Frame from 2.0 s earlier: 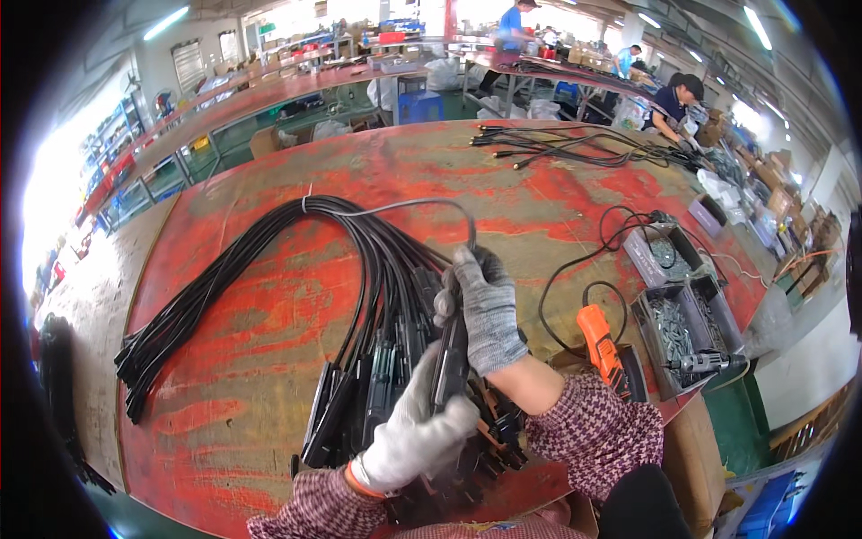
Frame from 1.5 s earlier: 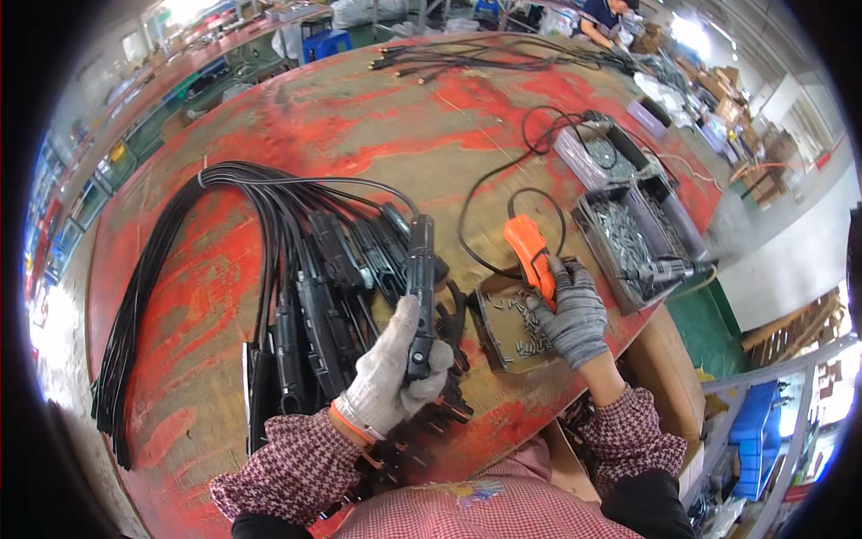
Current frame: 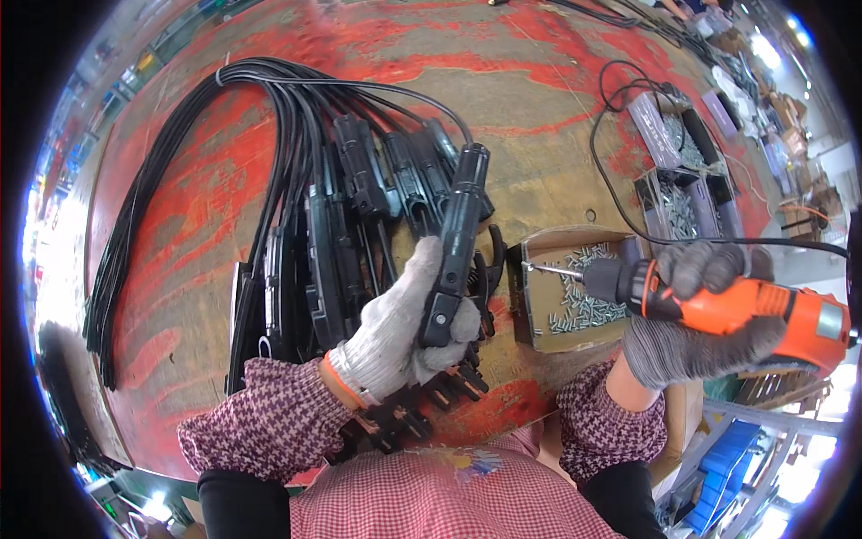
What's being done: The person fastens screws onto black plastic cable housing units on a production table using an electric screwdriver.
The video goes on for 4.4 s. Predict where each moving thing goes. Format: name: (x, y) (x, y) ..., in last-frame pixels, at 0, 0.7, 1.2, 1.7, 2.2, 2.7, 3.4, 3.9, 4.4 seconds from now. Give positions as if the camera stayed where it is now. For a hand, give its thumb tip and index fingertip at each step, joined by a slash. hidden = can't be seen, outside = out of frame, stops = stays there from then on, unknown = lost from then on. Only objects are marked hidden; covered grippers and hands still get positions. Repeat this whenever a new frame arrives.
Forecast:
orange electric screwdriver: (725, 307) (717, 260) (668, 180) (662, 160) (714, 209) (648, 237) hidden (118, 247) (732, 235)
black electrode holder with cable: (455, 245) (467, 244) (469, 242) (467, 235) (268, 288) (186, 388) stops
black electrode holder with cable: hidden hidden hidden hidden hidden (254, 344) (286, 316) (338, 289) (475, 246)
left hand: (425, 250)/(473, 265) (438, 246)/(475, 286) (444, 247)/(476, 289) (440, 243)/(467, 277) (219, 345)/(257, 319) (265, 383)/(237, 349) (262, 356)/(387, 334) (392, 382)/(348, 278) (451, 242)/(495, 259)
right hand: (779, 339)/(759, 234) (795, 295)/(745, 162) (794, 343)/(667, 71) (810, 251)/(608, 60) (768, 185)/(723, 155) (743, 209)/(641, 128) (232, 298)/(228, 189) (291, 232)/(337, 124) (641, 213)/(666, 183)

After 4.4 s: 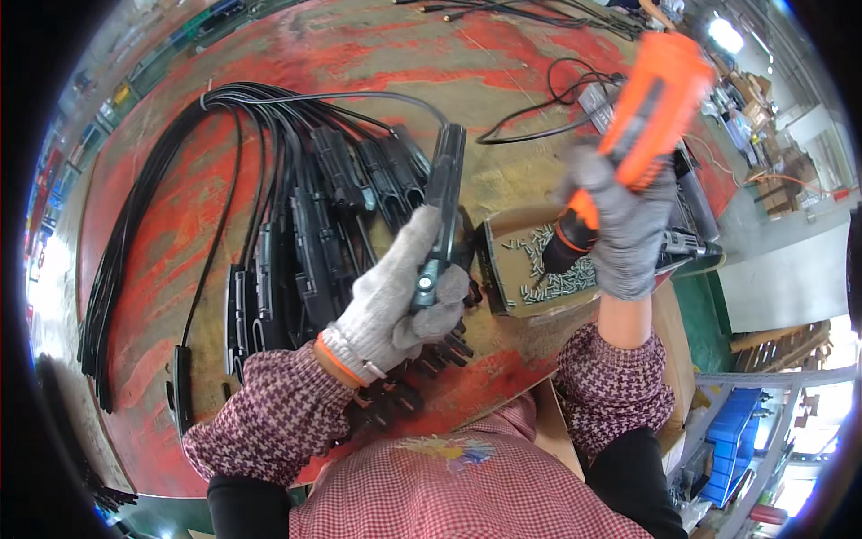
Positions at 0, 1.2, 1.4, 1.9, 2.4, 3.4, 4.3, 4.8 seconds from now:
orange electric screwdriver: (633, 148) (670, 229) (663, 223) (653, 219) (651, 213) (586, 114) (704, 148) (612, 166)
black electrode holder with cable: (439, 218) (446, 227) (447, 228) (449, 225) (452, 225) (452, 222) (185, 361) hidden
left hand: (418, 216)/(458, 229) (420, 221)/(454, 236) (420, 220)/(452, 245) (441, 215)/(452, 234) (424, 219)/(453, 251) (422, 217)/(449, 239) (179, 379)/(179, 368) (240, 345)/(243, 344)
right hand: (563, 157)/(587, 136) (774, 292)/(705, 155) (777, 287)/(703, 144) (760, 269)/(678, 138) (764, 267)/(690, 125) (686, 116)/(541, 55) (751, 132)/(709, 93) (595, 173)/(568, 116)

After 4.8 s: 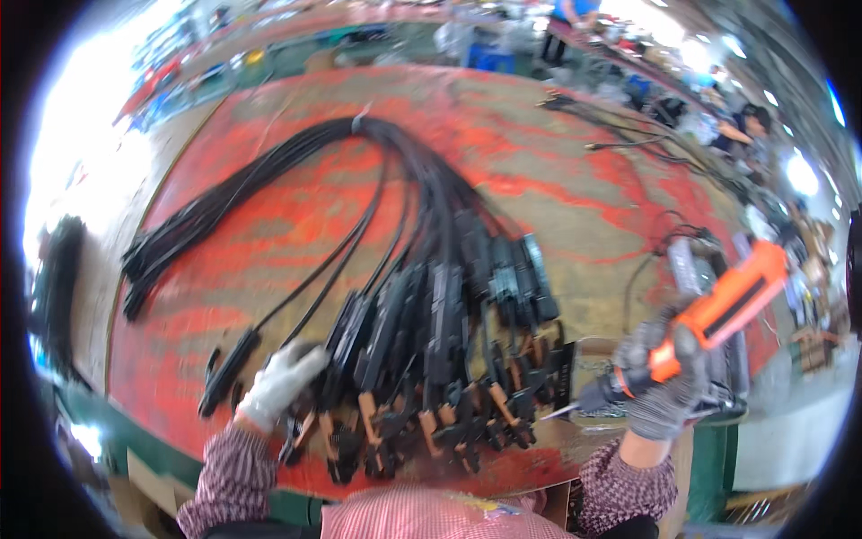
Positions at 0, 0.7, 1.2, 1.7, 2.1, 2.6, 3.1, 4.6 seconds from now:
orange electric screwdriver: (694, 330) (532, 260) (443, 225) (456, 176) (502, 161) (590, 237) (710, 356) (713, 375)
black electrode holder with cable: hidden (337, 272) (381, 305) (378, 280) (406, 265) (503, 324) (554, 334) (554, 330)
left hand: (325, 354)/(319, 352) (317, 294)/(343, 299) (406, 340)/(379, 313) (375, 388)/(370, 337) (391, 424)/(407, 362) (469, 321)/(508, 361) (537, 327)/(541, 351) (533, 321)/(546, 361)
right hand: (685, 333)/(678, 288) (476, 296)/(491, 277) (407, 269)/(426, 235) (415, 202)/(424, 184) (465, 189)/(470, 165) (534, 263)/(556, 224) (715, 343)/(718, 318) (779, 415)/(757, 317)

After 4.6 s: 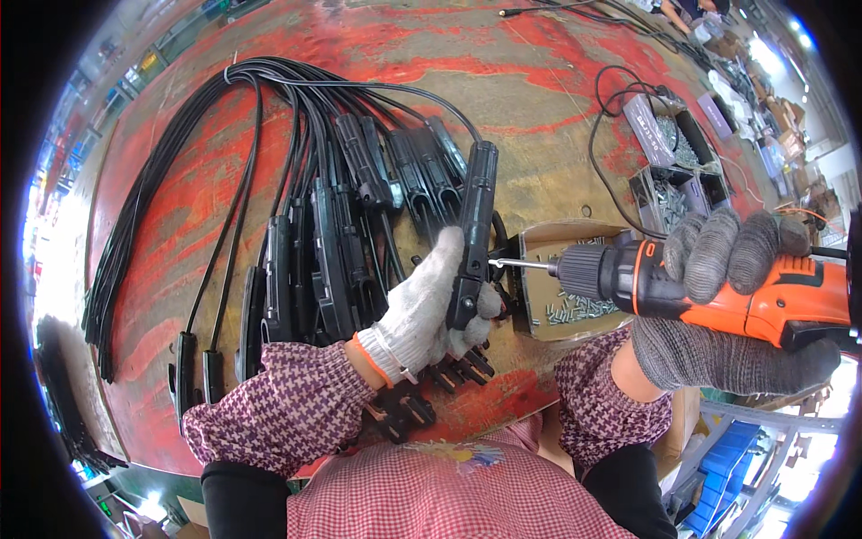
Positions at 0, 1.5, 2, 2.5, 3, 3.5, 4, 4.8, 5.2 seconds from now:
orange electric screwdriver: (725, 294) (675, 175) (667, 168) (694, 369) (628, 302) (567, 307) (273, 130) (457, 47) (488, 101)
black electrode holder with cable: (473, 236) (475, 237) (470, 236) (459, 236) (184, 376) (192, 386) stops
black electrode holder with cable: (250, 327) (250, 327) (250, 327) (250, 327) (250, 327) (229, 334) (281, 251) (398, 186) (422, 222)
left hand: (448, 228)/(481, 274) (451, 229)/(481, 285) (447, 234)/(476, 273) (451, 228)/(464, 273) (190, 403)/(173, 397) (236, 357)/(248, 346) (327, 370)/(263, 265) (388, 322)/(335, 226) (366, 229)/(448, 250)
right hand: (821, 375)/(789, 202) (768, 170)/(642, 88) (720, 184)/(610, 86) (727, 443)/(716, 329) (630, 332)/(612, 250) (520, 343)/(538, 313) (235, 221)/(254, 146) (392, 107)/(427, 53) (423, 160)/(450, 106)

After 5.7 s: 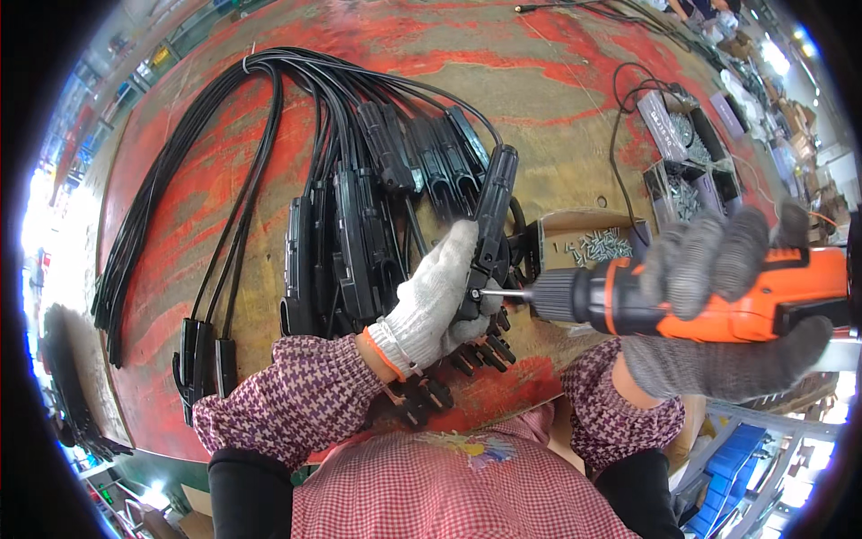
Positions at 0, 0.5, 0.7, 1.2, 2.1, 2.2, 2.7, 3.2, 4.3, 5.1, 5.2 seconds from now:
orange electric screwdriver: (714, 302) (700, 325) (691, 319) (697, 320) (715, 271) (713, 268) (689, 235) (720, 304) (705, 287) (673, 248) (670, 228)
right hand: (823, 360)/(791, 204) (787, 406)/(780, 226) (758, 411)/(754, 239) (766, 417)/(747, 199) (742, 253)/(741, 217) (740, 269)/(741, 223) (657, 211)/(679, 193) (793, 355)/(773, 237) (803, 347)/(779, 224) (821, 286)/(730, 116) (825, 239)/(705, 69)

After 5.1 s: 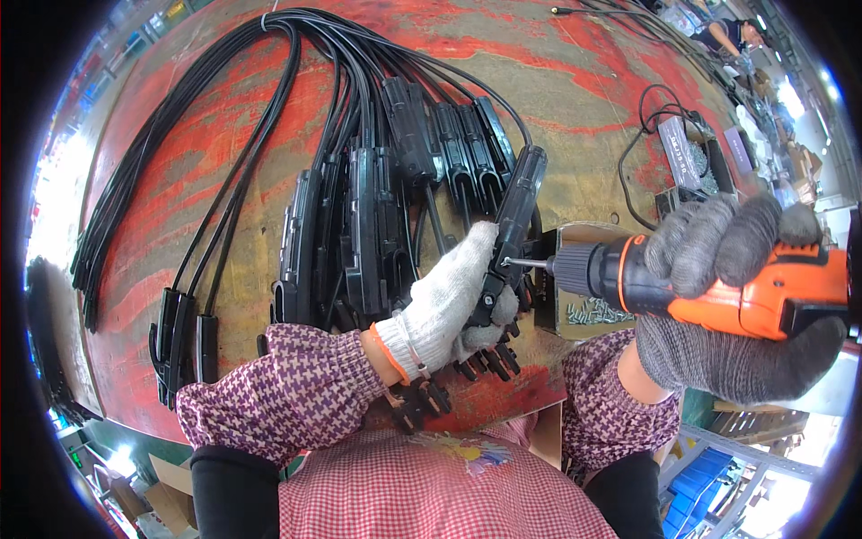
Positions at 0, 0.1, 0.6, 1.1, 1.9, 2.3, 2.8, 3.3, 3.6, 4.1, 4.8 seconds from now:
orange electric screwdriver: (721, 290) (723, 271) (717, 211) (718, 229) (747, 341) (662, 332) (653, 302) (664, 316) (708, 276) (374, 102) (454, 25)
black electrode holder with cable: (509, 234) (509, 234) (507, 236) (507, 238) (518, 238) (469, 249) (184, 354) (177, 363) stops
black electrode holder with cable: hidden hidden hidden hidden hidden hidden (316, 259) (316, 259) (293, 253) (402, 214) (400, 171)
left hand: (481, 224)/(505, 272) (485, 227)/(509, 271) (483, 227)/(508, 268) (486, 228)/(510, 264) (531, 252)/(520, 258) (476, 293)/(484, 285) (200, 359)/(165, 342) (323, 311)/(281, 245) (242, 287)/(295, 261) (274, 269)/(280, 240) (376, 324)/(341, 233)
right hand: (832, 345)/(793, 185) (841, 307)/(786, 141) (809, 194)/(734, 119) (818, 244)/(740, 142) (815, 367)/(795, 267) (644, 333)/(655, 281) (640, 306)/(646, 254) (600, 311)/(640, 286) (641, 305)/(662, 227) (359, 185)/(355, 129) (387, 63)/(416, 32)

